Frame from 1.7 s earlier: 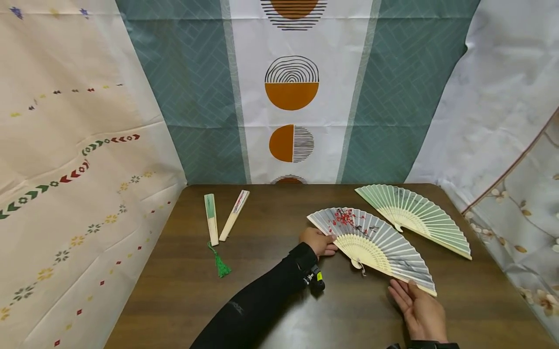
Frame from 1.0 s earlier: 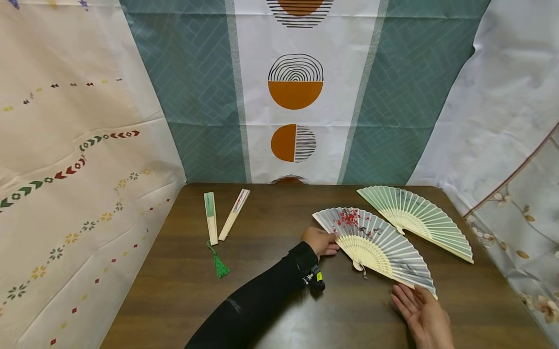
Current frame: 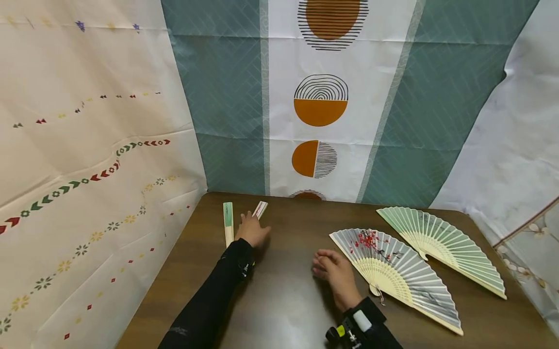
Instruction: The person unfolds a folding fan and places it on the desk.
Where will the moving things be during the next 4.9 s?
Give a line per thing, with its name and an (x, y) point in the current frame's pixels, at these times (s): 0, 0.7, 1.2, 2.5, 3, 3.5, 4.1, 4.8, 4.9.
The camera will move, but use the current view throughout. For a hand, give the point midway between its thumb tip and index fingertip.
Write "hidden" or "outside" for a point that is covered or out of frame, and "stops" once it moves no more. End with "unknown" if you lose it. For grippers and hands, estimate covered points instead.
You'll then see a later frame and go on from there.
white folding fan with red blossoms: (256, 215) (266, 245) (281, 245) (314, 245) (318, 236) (318, 233) (317, 229) (316, 224) (316, 224)
left hand: (261, 222) (264, 254) (280, 247) (314, 249) (313, 245) (310, 240) (307, 237) (301, 231) (301, 231)
right hand: (318, 254) (294, 251) (296, 246) (312, 239) (318, 237) (322, 235) (326, 234) (332, 232) (332, 232)

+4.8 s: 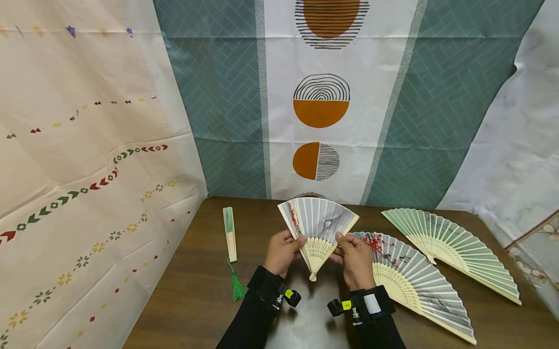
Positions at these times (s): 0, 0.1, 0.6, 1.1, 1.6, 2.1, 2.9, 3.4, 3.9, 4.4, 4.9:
white folding fan with red blossoms: (317, 234) (317, 234) (318, 232) (318, 229) (318, 228) (318, 224) (318, 222) (319, 221) (319, 218) stops
left hand: (304, 236) (304, 236) (302, 234) (301, 234) (300, 231) (297, 229) (296, 228) stops
right hand: (335, 237) (335, 237) (336, 235) (338, 233) (340, 232) (344, 233) (346, 234) (348, 234) (350, 235) stops

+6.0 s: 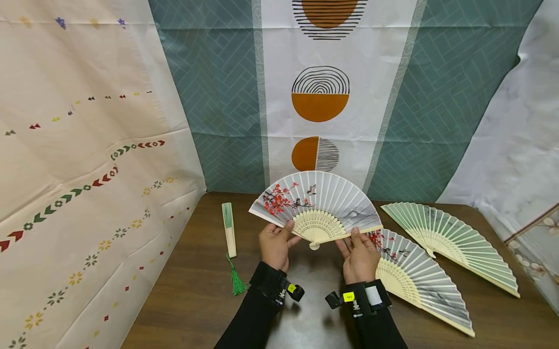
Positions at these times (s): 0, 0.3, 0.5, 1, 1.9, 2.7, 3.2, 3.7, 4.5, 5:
white folding fan with red blossoms: (316, 207) (315, 207) (315, 207) (315, 206) (317, 203) (322, 205) (320, 228) (313, 258) (317, 294) (330, 294)
left hand: (290, 218) (288, 218) (289, 218) (288, 217) (289, 219) (290, 223) (285, 244) (269, 268) (272, 291) (286, 291)
right hand: (350, 228) (350, 228) (350, 228) (351, 228) (354, 228) (359, 231) (366, 260) (358, 306) outside unknown

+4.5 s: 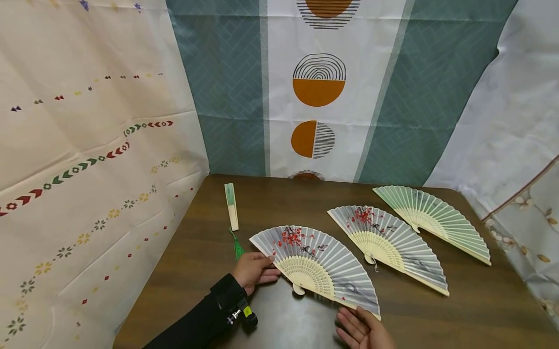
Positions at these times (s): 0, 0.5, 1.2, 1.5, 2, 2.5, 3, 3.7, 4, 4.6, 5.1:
white folding fan with red blossoms: (313, 261) (324, 262) stops
green folding fan with green tassel: (231, 207) (231, 207) (231, 207) (231, 207) (231, 207) (231, 207) (233, 206) (245, 221) (258, 207) (301, 211) (307, 209)
left hand: (272, 260) (285, 260) (287, 261) (284, 262) (260, 240) (246, 207) (246, 229) (242, 230) (257, 218) (301, 220) (309, 219)

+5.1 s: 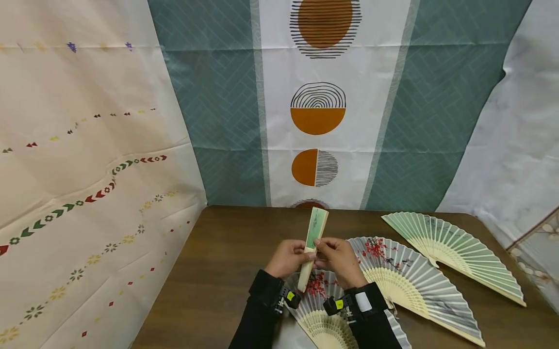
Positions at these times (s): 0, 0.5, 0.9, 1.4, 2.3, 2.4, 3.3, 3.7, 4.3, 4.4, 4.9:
green folding fan with green tassel: (311, 247) (313, 243) (313, 242) (313, 239) (313, 236) (313, 236) (313, 233) (313, 230) stops
left hand: (313, 255) (312, 252) (312, 249) (311, 247) (307, 243) (307, 243) (306, 240) (303, 238) (302, 238) stops
right hand: (312, 242) (315, 240) (316, 238) (318, 237) (321, 235) (321, 235) (324, 235) (328, 233) (329, 233) (329, 233) (333, 231)

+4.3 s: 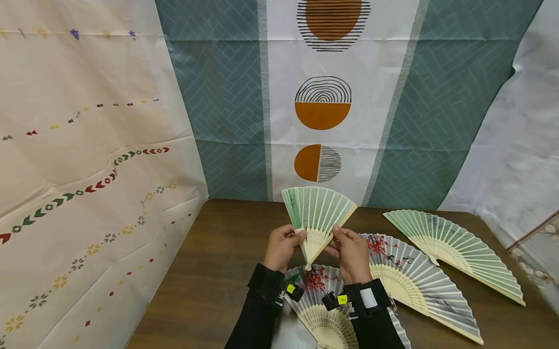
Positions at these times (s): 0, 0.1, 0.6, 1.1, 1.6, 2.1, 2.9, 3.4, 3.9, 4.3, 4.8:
green folding fan with green tassel: (315, 225) (315, 225) (316, 222) (316, 221) (316, 221) (316, 220) (315, 216) (315, 214) (315, 211) stops
left hand: (304, 233) (304, 233) (300, 234) (302, 231) (301, 228) (300, 228) (297, 225) (295, 224) (294, 224) stops
right hand: (331, 229) (331, 229) (335, 227) (335, 226) (335, 226) (337, 225) (339, 225) (340, 225) (343, 225) stops

